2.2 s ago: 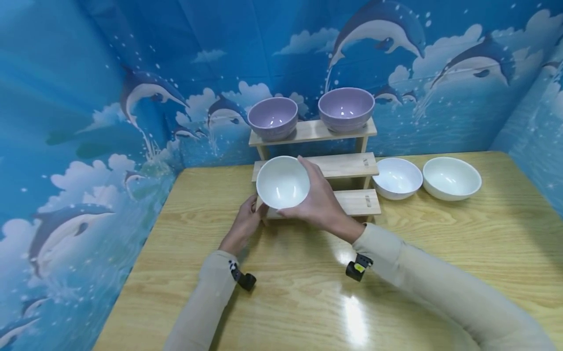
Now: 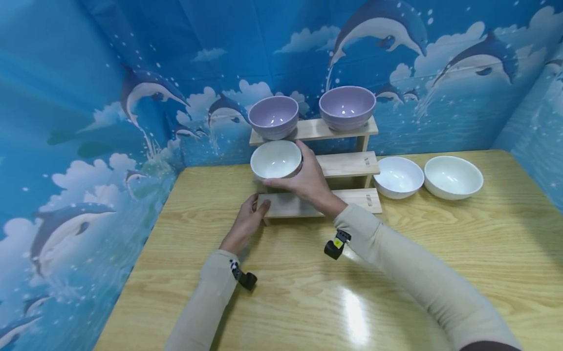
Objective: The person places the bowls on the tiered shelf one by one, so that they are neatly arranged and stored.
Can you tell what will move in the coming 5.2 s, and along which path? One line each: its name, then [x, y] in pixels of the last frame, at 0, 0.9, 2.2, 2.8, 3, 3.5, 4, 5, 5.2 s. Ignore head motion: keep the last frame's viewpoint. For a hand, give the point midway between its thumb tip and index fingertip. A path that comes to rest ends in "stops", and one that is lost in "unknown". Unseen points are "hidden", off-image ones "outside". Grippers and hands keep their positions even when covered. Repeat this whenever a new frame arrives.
right hand: [277, 159] [317, 158] [444, 165] [462, 172] [466, 174] [463, 178] [456, 177] [458, 177] [460, 176]

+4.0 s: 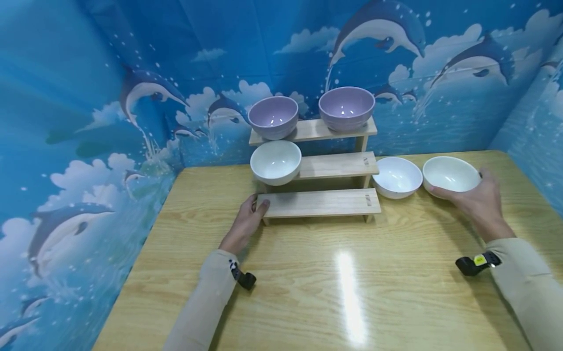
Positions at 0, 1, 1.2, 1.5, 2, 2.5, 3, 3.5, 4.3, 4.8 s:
large pale green bowl: [451, 177] [454, 177] [457, 176] [461, 174] [457, 168] [435, 165] [409, 165] [390, 165] [368, 162] [360, 159]
right hand: [454, 177] [455, 177] [458, 176] [463, 173] [456, 168] [439, 165] [417, 165] [397, 163] [375, 160] [365, 155]

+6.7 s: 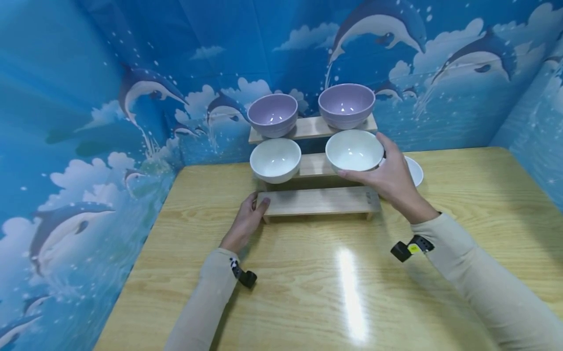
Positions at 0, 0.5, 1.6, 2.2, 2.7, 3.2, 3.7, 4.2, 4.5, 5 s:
white bowl: [409, 174] [409, 174] [409, 174] [409, 174] [409, 174] [395, 176] [393, 174] [395, 174] [398, 173] [406, 173]
right hand: [355, 150] [367, 146] [405, 150] [418, 161] [410, 170] [404, 172] [399, 172] [399, 173] [402, 172] [413, 170]

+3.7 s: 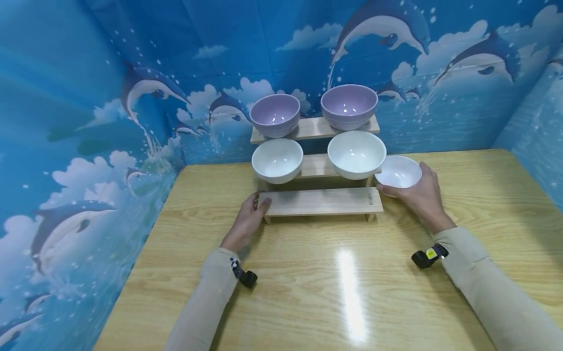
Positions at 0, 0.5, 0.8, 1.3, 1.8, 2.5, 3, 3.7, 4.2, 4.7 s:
white bowl: [398, 175] [400, 175] [402, 175] [410, 174] [414, 179] [405, 193] [391, 199] [371, 204] [354, 203] [338, 202]
right hand: [401, 173] [401, 174] [404, 173] [415, 171] [418, 177] [409, 190] [397, 196] [374, 202] [352, 202] [338, 202]

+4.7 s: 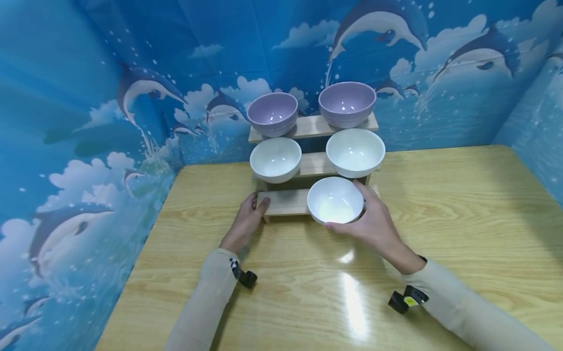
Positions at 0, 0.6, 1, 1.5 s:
white bowl: [335, 202] [322, 200] [319, 199] [318, 198]
right hand: [337, 201] [326, 201] stops

